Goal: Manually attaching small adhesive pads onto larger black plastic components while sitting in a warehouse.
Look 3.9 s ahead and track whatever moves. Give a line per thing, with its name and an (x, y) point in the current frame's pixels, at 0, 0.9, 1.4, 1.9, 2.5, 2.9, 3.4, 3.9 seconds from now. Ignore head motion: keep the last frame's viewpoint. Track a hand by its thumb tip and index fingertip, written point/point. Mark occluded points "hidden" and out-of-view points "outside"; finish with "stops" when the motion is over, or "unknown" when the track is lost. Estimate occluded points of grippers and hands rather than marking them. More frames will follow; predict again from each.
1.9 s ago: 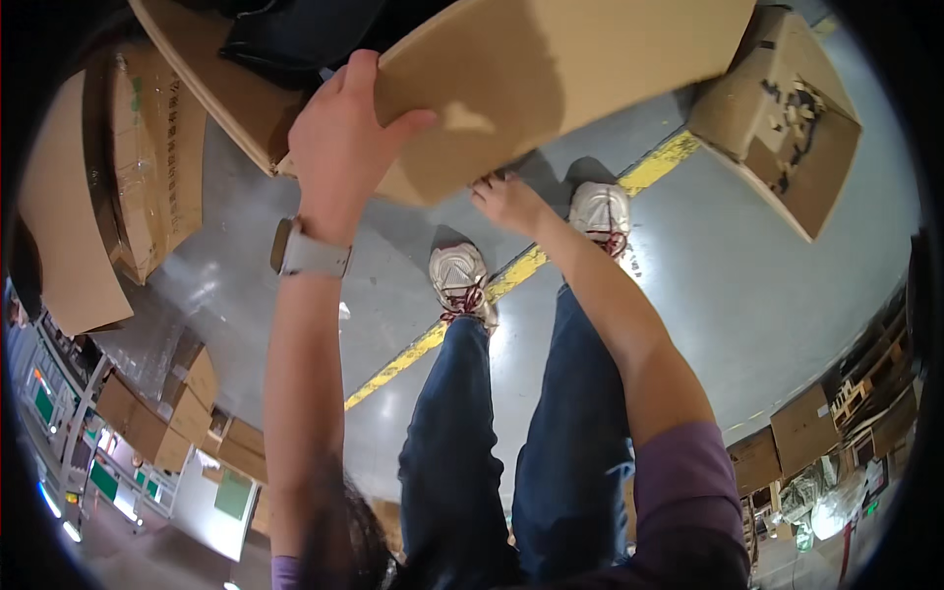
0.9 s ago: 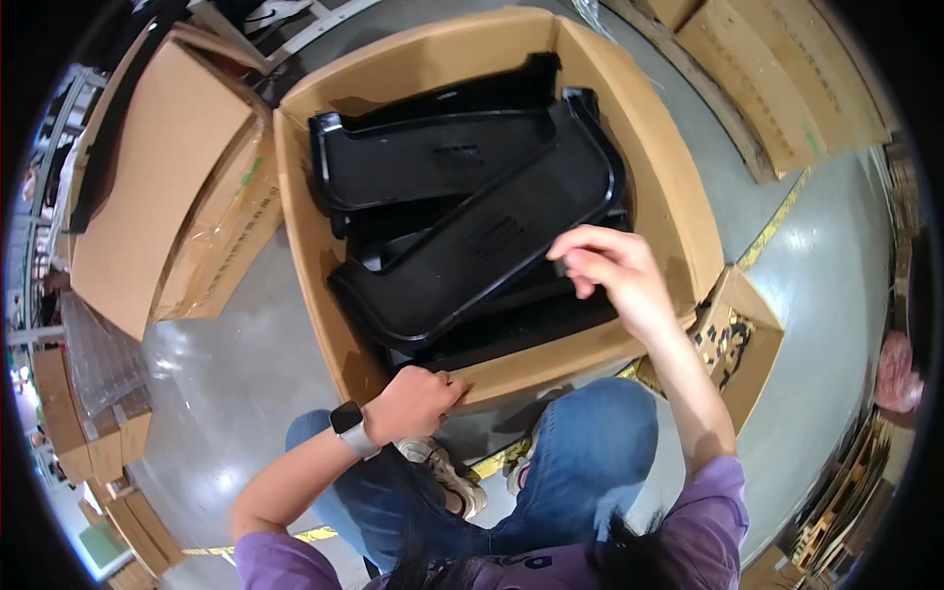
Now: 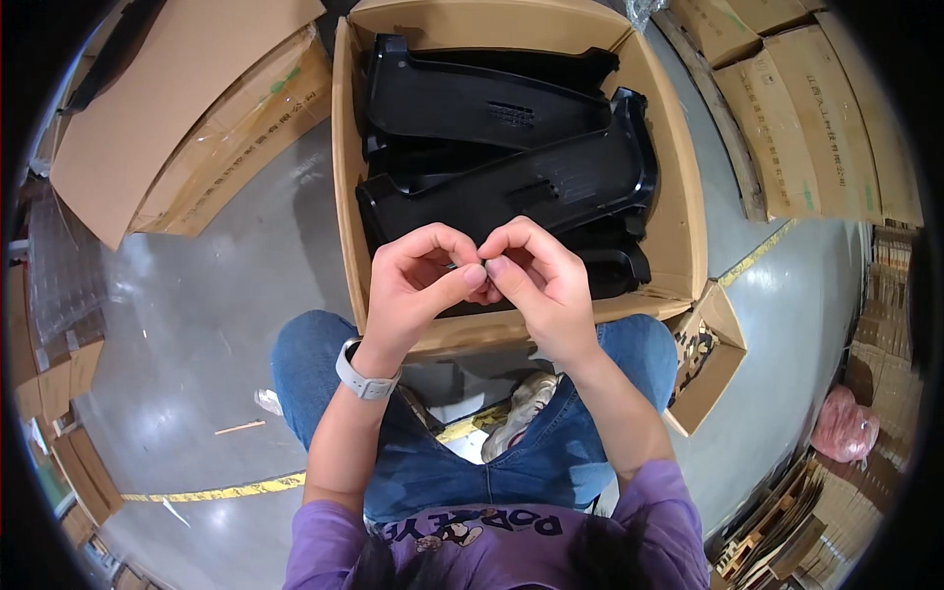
small black adhesive pad: (485, 267) (488, 236) (487, 237) (493, 230) (499, 219) (481, 221) (486, 242) (570, 163)
left hand: (478, 271)/(473, 265) (476, 247)/(476, 250) (484, 243)/(480, 242) (472, 231)/(470, 239) (453, 218)/(453, 203) (462, 238)/(466, 249) (489, 249)/(484, 260) (492, 284)/(478, 286)
right hand: (493, 262)/(485, 257) (488, 239)/(493, 214) (495, 245)/(490, 236) (503, 228)/(491, 229) (516, 218)/(503, 222) (504, 235)/(509, 228) (494, 246)/(493, 242) (575, 153)/(573, 155)

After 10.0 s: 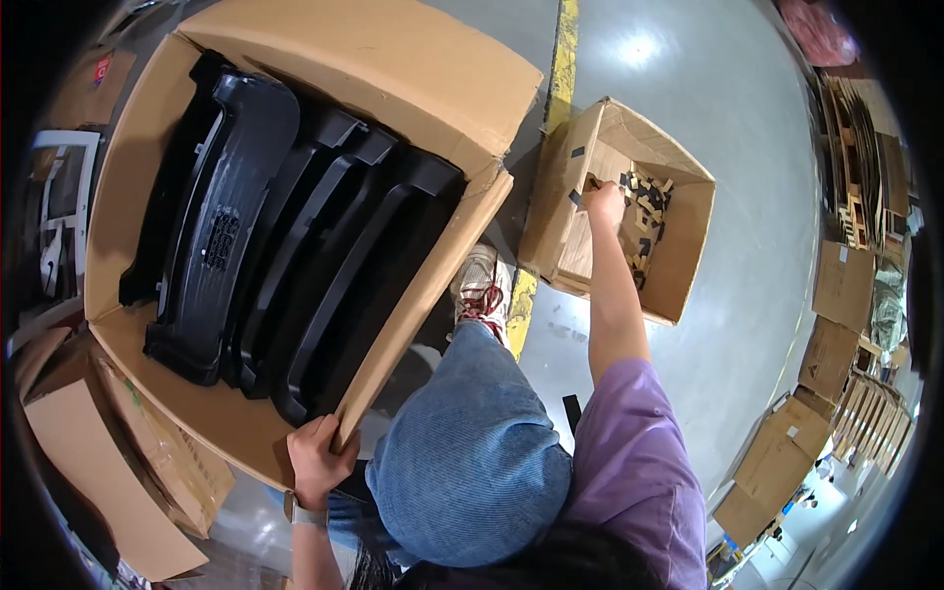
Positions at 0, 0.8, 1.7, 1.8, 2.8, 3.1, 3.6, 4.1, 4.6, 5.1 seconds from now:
small black adhesive pad: hidden (612, 93) (185, 480) (196, 477) (212, 512) (201, 521) (199, 516) (196, 514) (191, 500) (177, 475)
small black adhesive pad: hidden hidden (138, 477) (150, 468) (214, 520) (212, 524) (208, 531) (207, 528) (210, 519) (170, 486)
left hand: (354, 436)/(335, 439) (322, 413)/(319, 417) (198, 493)/(194, 483) (203, 488)/(200, 479) (227, 524)/(222, 519) (218, 533)/(211, 522) (219, 530)/(210, 521) (212, 526)/(208, 522) (205, 506)/(201, 508) (200, 523)/(204, 521)
right hand: (592, 189)/(599, 188) (601, 99)/(595, 105) (145, 492)/(123, 455) (156, 502)/(123, 428) (209, 517)/(222, 513) (196, 527)/(217, 530) (201, 525)/(215, 522) (199, 523)/(212, 520) (209, 513)/(188, 499) (176, 476)/(181, 477)

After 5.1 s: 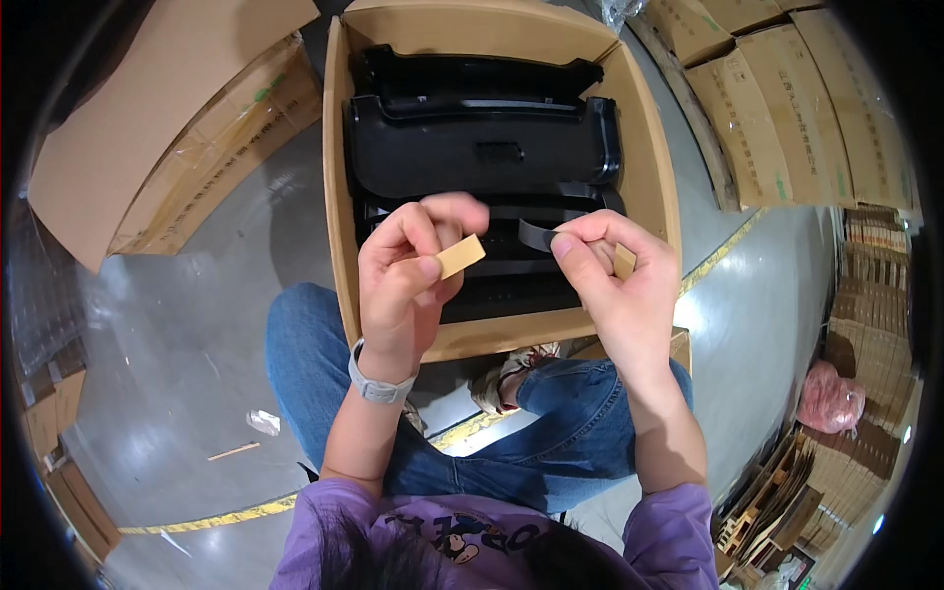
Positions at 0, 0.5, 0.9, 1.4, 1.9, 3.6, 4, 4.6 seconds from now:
black plastic panel: (485, 153) (485, 153) (485, 153) (485, 153) (483, 151) (377, 348) stops
small black adhesive pad: (537, 236) (502, 243) (502, 262) (522, 259) (631, 233) (411, 330) stops
small black adhesive pad: (624, 261) (599, 270) (578, 277) (586, 265) hidden (433, 307) stops
left hand: (437, 268)/(426, 270) (489, 255)/(486, 263) (496, 273)/(482, 275) (503, 251)/(495, 264) (463, 198)/(456, 190) (356, 427)/(357, 421) stops
right hand: (556, 241)/(555, 247) (521, 279)/(523, 264) (516, 273)/(524, 261) (539, 257)/(544, 258) (643, 237)/(645, 240) (414, 323)/(426, 324) stops

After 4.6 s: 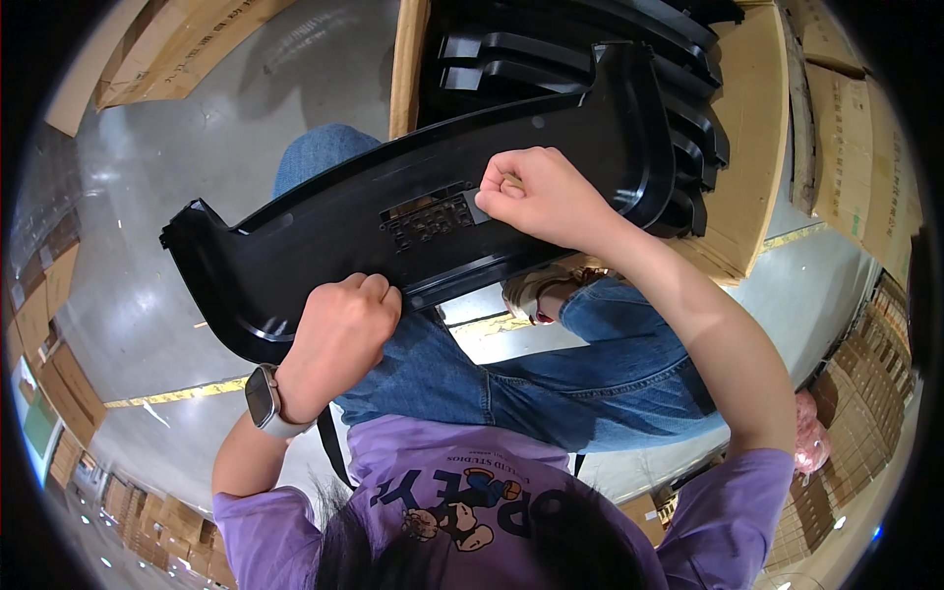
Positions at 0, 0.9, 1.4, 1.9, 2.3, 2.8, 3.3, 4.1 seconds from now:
black plastic panel: (423, 221) (397, 216) hidden hidden hidden hidden hidden hidden
black plastic panel: hidden hidden (612, 53) (612, 53) (612, 53) (604, 67) (745, 66) (571, 241)
small black adhesive pad: (476, 205) (454, 197) hidden hidden hidden hidden hidden hidden
small black adhesive pad: (512, 183) hidden hidden hidden hidden hidden hidden (717, 289)
right hand: (482, 196)/(500, 203) (543, 147)/(595, 157) (656, 282)/(677, 283) (717, 301)/(710, 309) (672, 364)/(679, 355) (633, 433)/(646, 428) (627, 439)/(639, 428) (725, 297)/(720, 244)

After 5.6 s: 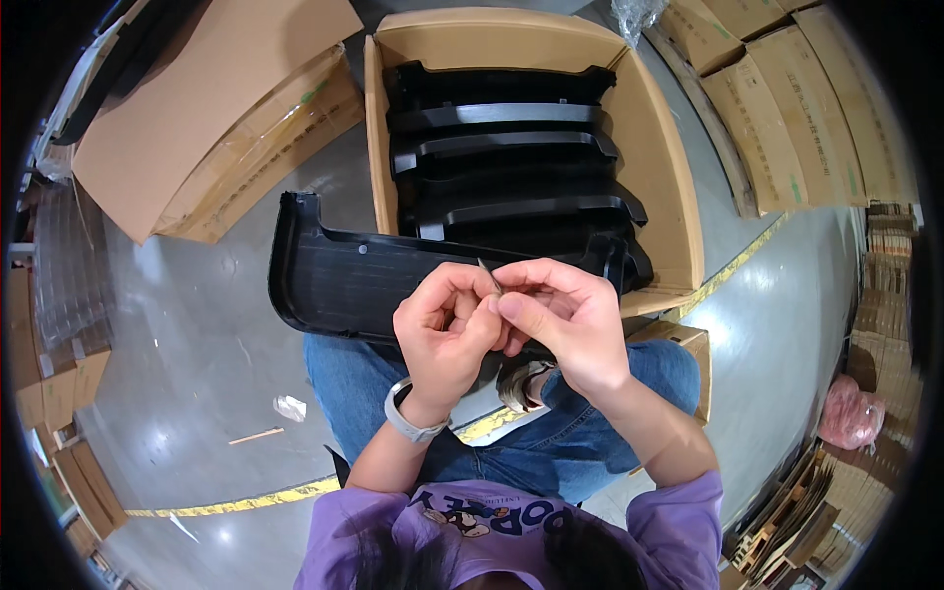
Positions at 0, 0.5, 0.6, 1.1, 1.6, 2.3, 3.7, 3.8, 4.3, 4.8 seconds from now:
small black adhesive pad: (488, 279) (535, 253) (529, 249) (498, 283) (496, 288) (482, 310) (480, 308) (480, 308) (480, 302) (484, 301)
left hand: (494, 296)/(491, 290) (436, 272)/(426, 276) (426, 276)/(417, 286) (481, 285)/(489, 286) (430, 278)/(431, 275) (370, 270)/(385, 280) (407, 282)/(411, 289) (409, 283)/(412, 290) (449, 331)/(436, 305) (460, 359)/(444, 302)
right hand: (510, 295)/(493, 276) (550, 261)/(548, 254) (543, 264)/(548, 257) (501, 313)/(503, 296) (501, 281)/(501, 283) (489, 304)/(488, 307) (484, 324)/(503, 314) (486, 327)/(503, 315) (485, 322)/(491, 318) (490, 324)/(494, 317)

